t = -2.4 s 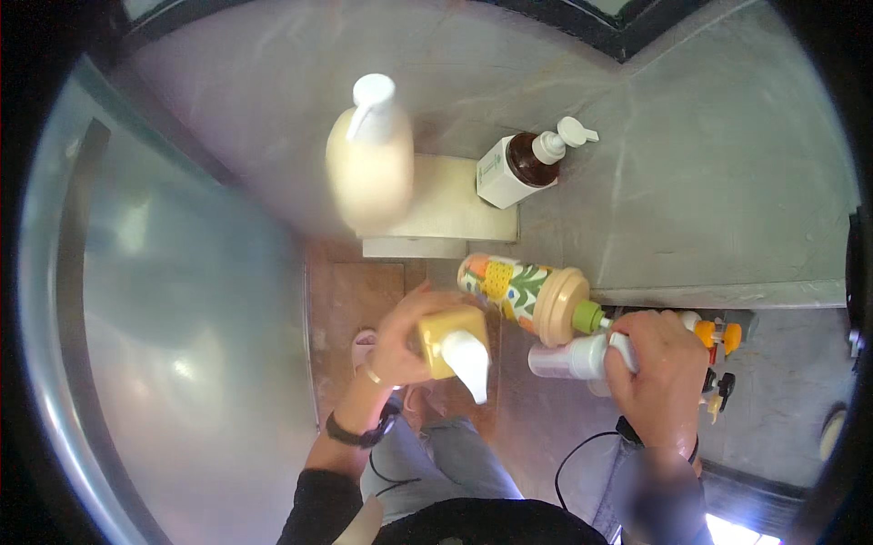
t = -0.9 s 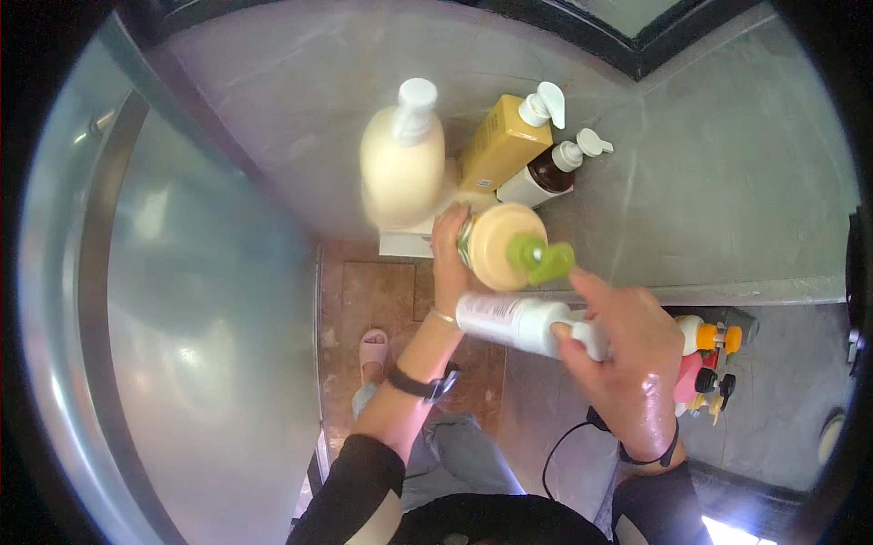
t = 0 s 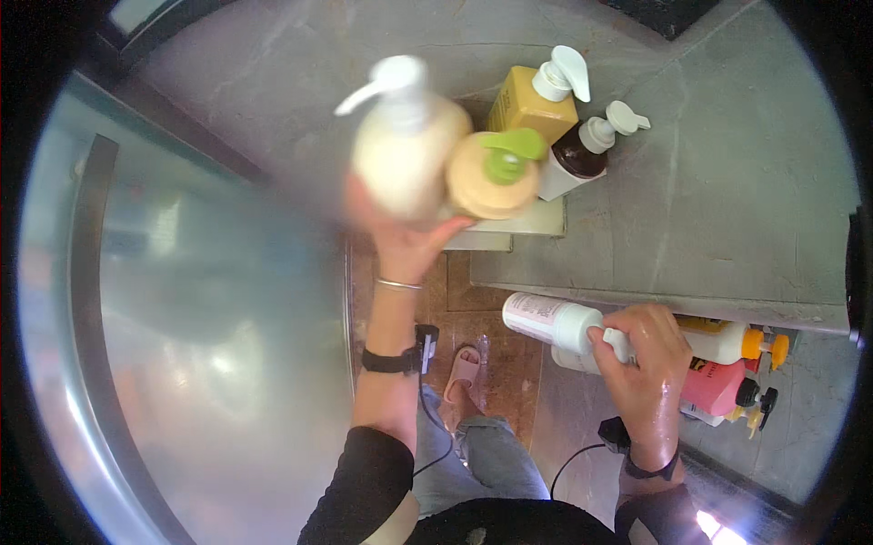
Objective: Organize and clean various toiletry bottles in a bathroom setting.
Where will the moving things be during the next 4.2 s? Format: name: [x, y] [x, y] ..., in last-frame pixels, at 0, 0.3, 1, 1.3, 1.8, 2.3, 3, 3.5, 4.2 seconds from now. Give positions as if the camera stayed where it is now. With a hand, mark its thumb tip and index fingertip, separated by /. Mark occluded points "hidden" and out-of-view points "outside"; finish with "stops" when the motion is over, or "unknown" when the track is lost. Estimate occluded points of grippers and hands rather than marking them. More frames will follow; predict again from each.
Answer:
large cream pump bottle: [405, 157] [449, 153] [479, 146] [483, 157] [437, 153] [515, 146] stops
white bottle with pink label: [557, 323] [523, 275] [516, 262] [513, 265] [498, 252] [465, 313] [426, 201] [428, 215] [423, 221]
small off-white pump bottle: [576, 358] [546, 311] [541, 301] [539, 303] [523, 289] [471, 345] [486, 239] [493, 234] [503, 227]
left hand: [475, 224]/[351, 169] [467, 199]/[395, 177] [457, 223]/[397, 114] [488, 220]/[398, 141] [448, 227]/[393, 140] [461, 323]/[449, 293] [438, 226]/[413, 194] [437, 229]/[419, 203] [427, 236]/[407, 218]
right hand: [599, 340]/[616, 328] [560, 273]/[570, 257] [555, 253]/[553, 236] [553, 257]/[548, 237] [537, 247]/[539, 215] [473, 328]/[476, 303] [498, 231]/[506, 215] [490, 247]/[537, 214] [483, 243]/[510, 227]

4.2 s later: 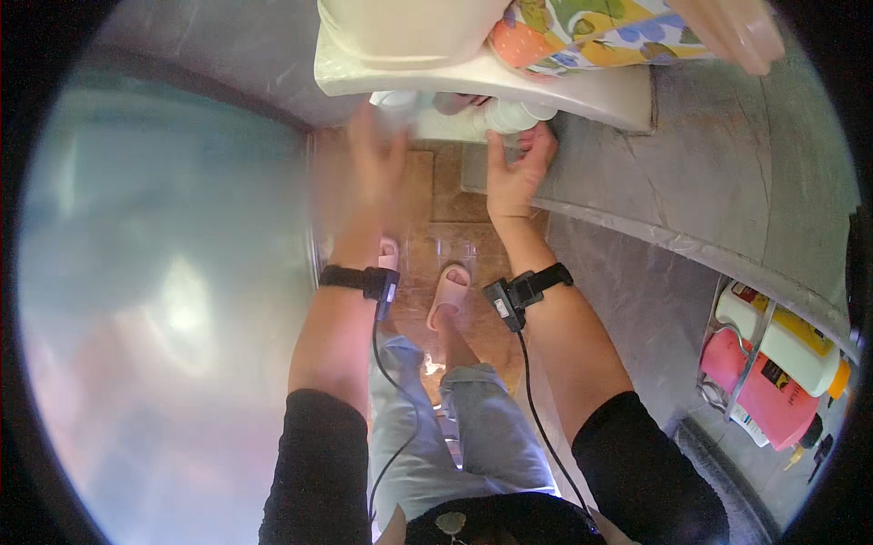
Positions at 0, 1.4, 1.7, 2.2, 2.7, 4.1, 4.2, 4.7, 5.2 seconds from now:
small off-white pump bottle: [516, 116] [545, 160] [549, 143] [548, 137] hidden hidden hidden hidden hidden
left hand: [401, 126]/[370, 102] [508, 134]/[493, 137] [509, 132]/[503, 123] [506, 139]/[497, 132] [441, 159]/[437, 142] [494, 136]/[493, 124] [493, 144]/[493, 133] [471, 154]/[466, 137] [339, 120]/[328, 102]
right hand: [485, 136]/[526, 118] [508, 164]/[539, 151] [511, 156]/[540, 142] [524, 138]/[523, 131] [504, 137]/[515, 139] [513, 143]/[507, 139] [517, 144]/[511, 138] [507, 153]/[504, 146] [530, 344]/[526, 328]

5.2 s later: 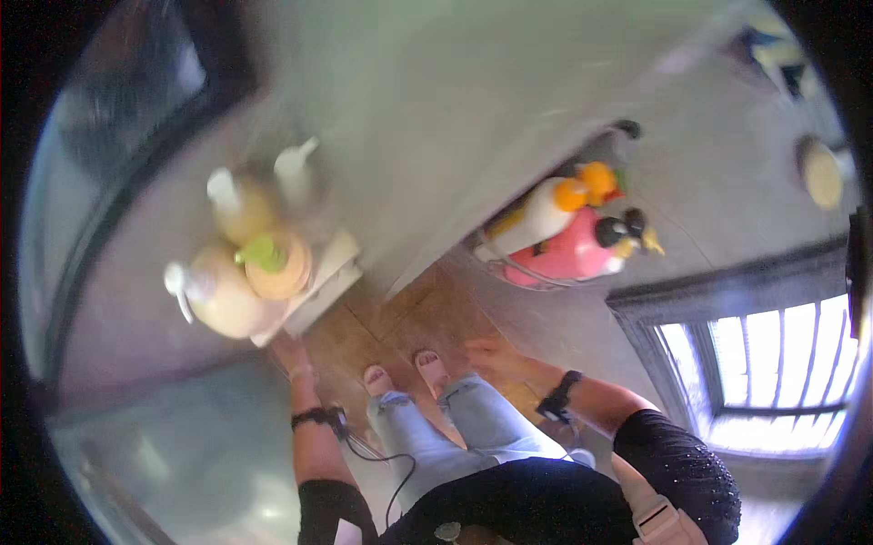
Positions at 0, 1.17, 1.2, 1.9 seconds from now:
left hand: [292, 332]/[278, 327] [577, 304]/[568, 293] [580, 297]/[570, 288] [547, 391]/[545, 378]
right hand: [472, 358]/[467, 352] [546, 513]/[542, 513] [543, 518]/[539, 518] [507, 525]/[506, 521]

